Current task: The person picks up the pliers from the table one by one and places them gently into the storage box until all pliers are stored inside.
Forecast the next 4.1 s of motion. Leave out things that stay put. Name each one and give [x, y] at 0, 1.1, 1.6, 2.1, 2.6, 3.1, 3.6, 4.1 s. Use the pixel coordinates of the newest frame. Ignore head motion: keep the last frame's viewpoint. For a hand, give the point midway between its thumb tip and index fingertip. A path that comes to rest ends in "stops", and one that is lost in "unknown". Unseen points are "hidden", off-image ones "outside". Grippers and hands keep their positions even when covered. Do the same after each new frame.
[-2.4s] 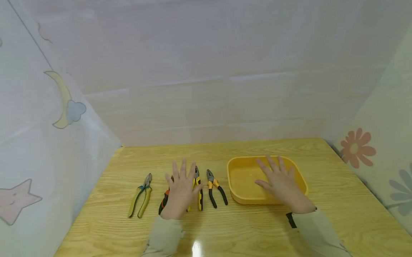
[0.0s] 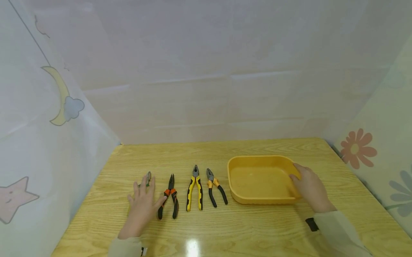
left hand: [162, 188] [150, 195] [149, 196] [150, 195] [151, 195] [151, 193] stops
right hand: [298, 172] [306, 172] stops

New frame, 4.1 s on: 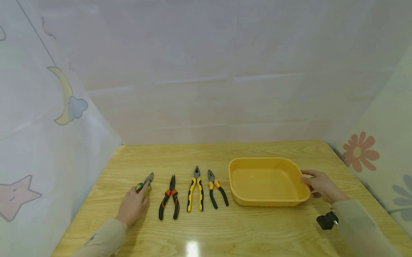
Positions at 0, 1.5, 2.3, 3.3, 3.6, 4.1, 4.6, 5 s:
green-handled pliers: [143, 186] [147, 182] [152, 182] [160, 183] [164, 182] [168, 182] [173, 183] [174, 182]
left hand: [150, 192] [154, 189] [159, 191] [168, 192] [173, 190] [174, 192] [181, 191] [180, 192]

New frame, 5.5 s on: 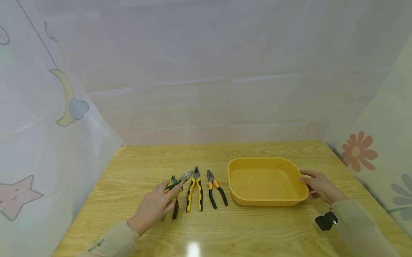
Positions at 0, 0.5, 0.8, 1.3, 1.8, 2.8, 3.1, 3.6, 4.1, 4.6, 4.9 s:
green-handled pliers: [176, 183] [179, 183] [181, 183] [183, 182] [186, 181] [192, 180] [194, 180] [197, 182] [200, 181] [203, 180] [205, 179]
left hand: [183, 191] [185, 192] [186, 192] [188, 193] [192, 192] [198, 190] [200, 191] [202, 191] [205, 191] [209, 189] [211, 189]

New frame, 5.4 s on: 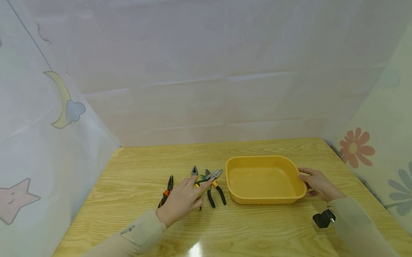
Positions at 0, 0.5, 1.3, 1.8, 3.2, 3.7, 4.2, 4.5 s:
green-handled pliers: [205, 178] [207, 178] [213, 176] [217, 176] [230, 175] [237, 176] [244, 177] [248, 178]
left hand: [211, 189] [214, 188] [218, 187] [220, 186] [231, 185] [237, 186] [246, 187] [250, 188]

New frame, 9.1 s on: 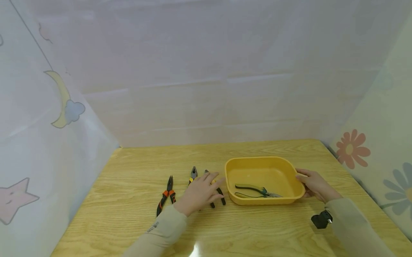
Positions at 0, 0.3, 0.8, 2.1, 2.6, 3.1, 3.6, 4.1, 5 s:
red and black needle-nose pliers: [169, 194] [169, 194] [169, 194] [169, 194] [169, 194] [172, 193] [170, 192] [172, 187] [181, 183]
left hand: [228, 188] [222, 189] [215, 191] [194, 197] [186, 201] [186, 203] [178, 202] [179, 197] [189, 192]

